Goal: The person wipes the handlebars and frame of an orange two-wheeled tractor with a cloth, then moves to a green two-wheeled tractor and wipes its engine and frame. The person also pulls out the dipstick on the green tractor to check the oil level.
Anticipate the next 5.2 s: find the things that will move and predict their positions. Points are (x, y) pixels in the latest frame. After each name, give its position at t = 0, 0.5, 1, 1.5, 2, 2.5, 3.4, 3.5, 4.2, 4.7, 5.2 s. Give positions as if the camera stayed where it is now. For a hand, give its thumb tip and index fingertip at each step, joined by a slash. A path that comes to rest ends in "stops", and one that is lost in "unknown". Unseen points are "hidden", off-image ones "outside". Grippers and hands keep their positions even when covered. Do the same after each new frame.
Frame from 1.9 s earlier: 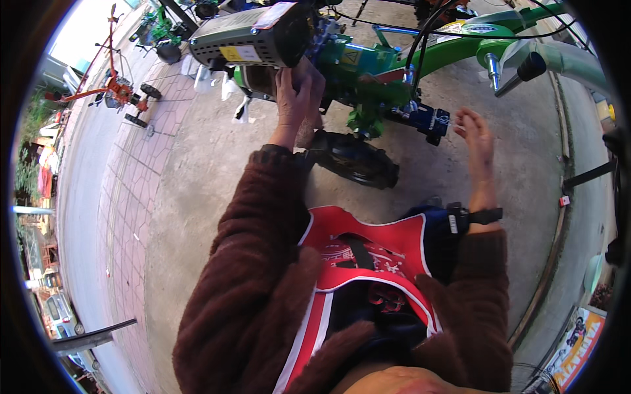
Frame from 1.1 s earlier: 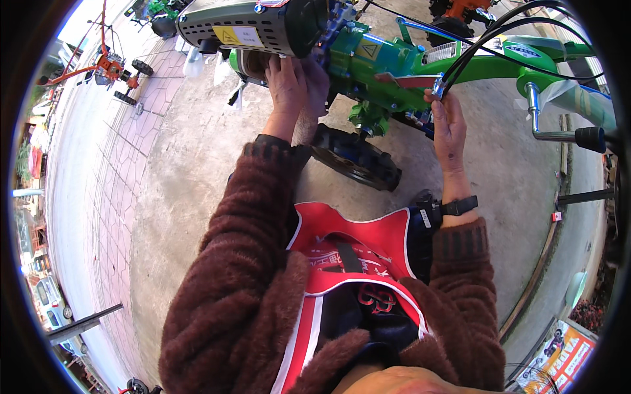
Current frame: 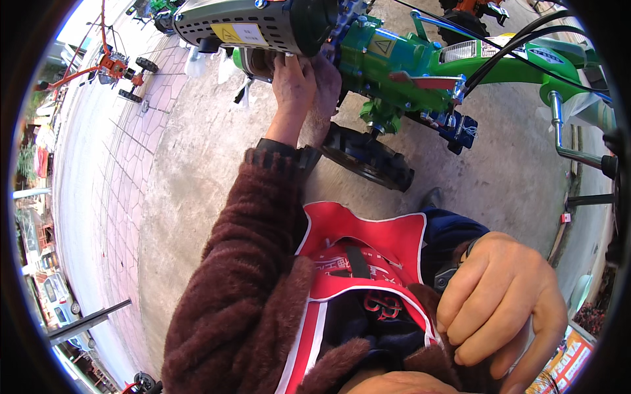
grey-purple cloth: (325, 91) (328, 84) (334, 82) (335, 84) (333, 56) (375, 50) (370, 52) (367, 50) (340, 66) (361, 124) (336, 104)
left hand: (309, 63)/(296, 48) (318, 61)/(308, 50) (355, 88)/(350, 70) (357, 82)/(350, 66) (377, 62)/(385, 47) (397, 36)/(401, 34) (417, 51)/(422, 43) (417, 46)/(420, 38) (367, 88)/(372, 73) (373, 123)/(376, 117) (310, 69)/(291, 52)
right hand: (484, 391)/outside (497, 158)/(486, 153) (468, 101)/(477, 72) (455, 100)/(469, 70) (446, 101)/(459, 65) (441, 98)/(451, 65) (439, 95)/(450, 63) (440, 95)/(450, 63) (444, 95)/(454, 65) (450, 95)/(458, 66) (453, 95)/(461, 67)

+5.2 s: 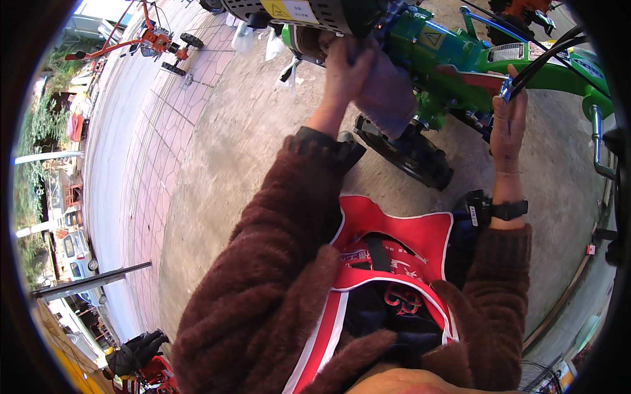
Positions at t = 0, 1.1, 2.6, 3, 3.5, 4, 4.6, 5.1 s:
grey-purple cloth: (383, 91) (319, 73) (340, 123) (365, 176) (412, 155) (432, 152) (429, 158) (426, 157)
yellow dipstick tag: hidden (368, 97) (368, 97) (368, 97) (368, 97) (369, 97) (352, 86) (352, 86)
left hand: (359, 53)/(341, 35) (289, 51)/(281, 39) (342, 112)/(338, 108) (376, 154)/(374, 145) (406, 132)/(406, 140) (358, 104)/(361, 103) (336, 86)/(342, 85) (335, 86)/(340, 84)
right hand: (499, 94)/(508, 68) (497, 95)/(507, 68) (499, 93)/(509, 65) (517, 124)/(515, 117) (415, 139)/(420, 109) (442, 141)/(436, 116) (429, 141)/(424, 123) (427, 141)/(420, 123)

